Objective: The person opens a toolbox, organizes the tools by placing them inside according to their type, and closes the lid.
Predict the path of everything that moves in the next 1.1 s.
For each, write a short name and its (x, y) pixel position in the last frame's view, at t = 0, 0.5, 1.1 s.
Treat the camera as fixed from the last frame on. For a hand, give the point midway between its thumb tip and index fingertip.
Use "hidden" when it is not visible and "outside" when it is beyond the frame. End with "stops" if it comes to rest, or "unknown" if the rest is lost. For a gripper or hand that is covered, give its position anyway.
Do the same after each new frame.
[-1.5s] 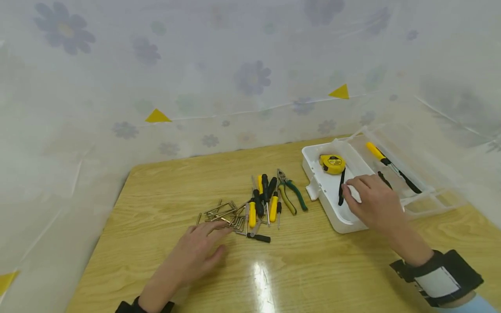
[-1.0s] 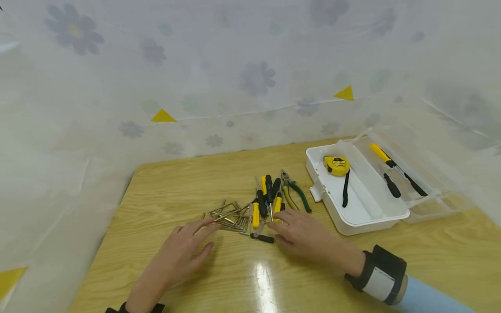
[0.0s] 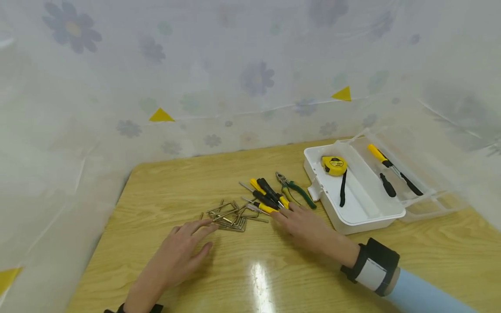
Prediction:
slim black-handled screwdriver: (276, 229) (284, 225) (287, 226)
right hand: (281, 222) (291, 226) (301, 228)

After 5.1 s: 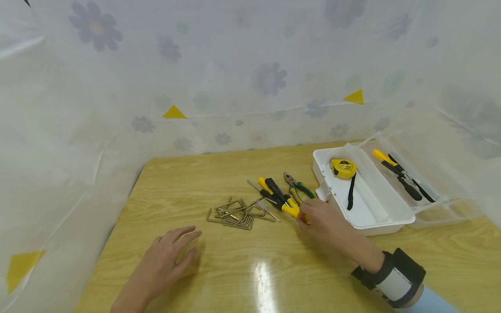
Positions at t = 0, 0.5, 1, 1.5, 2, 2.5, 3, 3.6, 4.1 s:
yellow screwdriver with black collar: (290, 210) (336, 186) (389, 182) (399, 186) (400, 182) stops
clear tester screwdriver: (310, 231) (310, 231) (310, 231) (310, 231) (310, 231) (310, 231) (310, 231) (299, 229) (312, 225)
left hand: (201, 241) (217, 240) (239, 241) (238, 242) (233, 240) (231, 240) (225, 236) (218, 235) (218, 235)
right hand: (302, 221) (347, 200) (399, 198) (403, 196) (383, 189) (378, 189) (317, 212) (310, 240) (319, 231)

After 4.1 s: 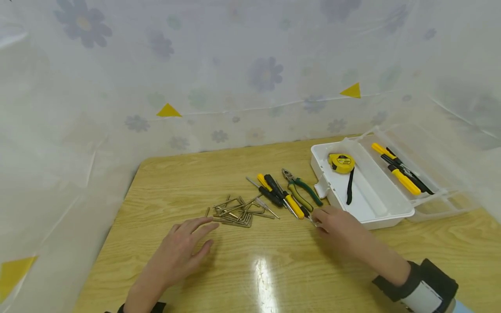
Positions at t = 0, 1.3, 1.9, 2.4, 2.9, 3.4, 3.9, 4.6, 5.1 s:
clear tester screwdriver: (312, 221) (393, 179) (396, 180) hidden hidden hidden hidden hidden hidden
yellow screwdriver with black collar: (293, 204) (293, 204) (293, 204) (293, 204) (293, 204) (293, 204) (292, 200) (301, 200) (331, 182)
left hand: (217, 234) (244, 244) (244, 243) (243, 243) (238, 241) (212, 232) (209, 233) (212, 233) (219, 233)
right hand: (319, 227) (396, 187) (401, 185) (386, 183) (369, 181) (313, 205) (298, 214) (314, 211) (343, 198)

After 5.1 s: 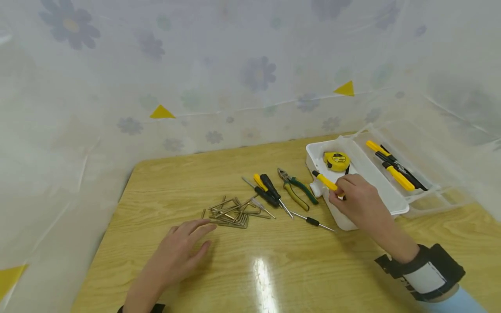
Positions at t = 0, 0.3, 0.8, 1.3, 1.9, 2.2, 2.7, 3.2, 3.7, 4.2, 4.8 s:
yellow screwdriver with black collar: (326, 181) (352, 176) (389, 174) (386, 177) stops
double-ended screwdriver shaft with black grip: (312, 222) (312, 222) (312, 222) (312, 222) (312, 222) (312, 222) (308, 222) (304, 225) (312, 226) (321, 231) (320, 211)
left hand: (215, 235) (228, 240) (241, 245) (240, 245) (237, 245) (234, 241) (216, 239) (203, 240) (207, 239) stops
right hand: (338, 196) (364, 190) (398, 188) (383, 183) (372, 180) (359, 183) (307, 220) (306, 220) (310, 221) (322, 232) (324, 215)

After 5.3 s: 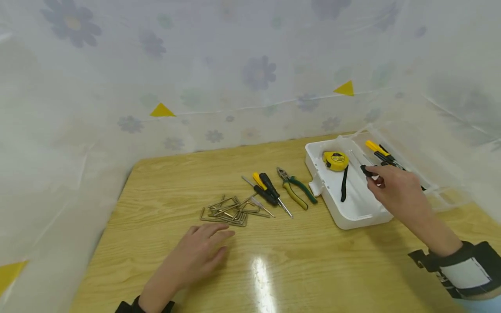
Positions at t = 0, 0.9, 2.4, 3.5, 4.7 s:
double-ended screwdriver shaft with black grip: (366, 170) (378, 170) (378, 176) stops
small clear screwdriver: (259, 204) (259, 204) hidden (362, 171) hidden
left hand: (233, 241) (250, 248) (194, 242) (203, 240) (255, 252)
right hand: (370, 177) (379, 179) (261, 207) (373, 186) (376, 181)

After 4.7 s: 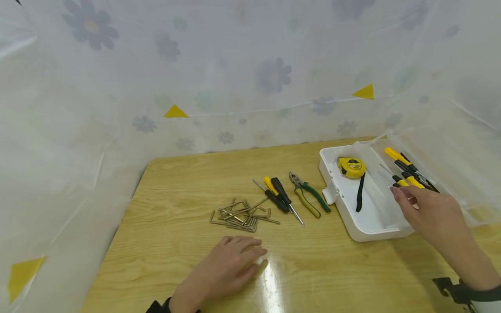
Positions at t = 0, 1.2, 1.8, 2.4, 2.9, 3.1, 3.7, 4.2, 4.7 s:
large black-handled screwdriver: (275, 200) (276, 203) (294, 199) (359, 162) (384, 154) (382, 166) (379, 171) (389, 169) (390, 171)
left hand: (264, 259) (191, 254) (192, 255) (193, 254) (200, 249) (206, 247) (203, 248) (235, 249) (251, 252)
right hand: (396, 192) (281, 214) (293, 201) (355, 156) (392, 167) (391, 178) (389, 181) (396, 180) (361, 186)

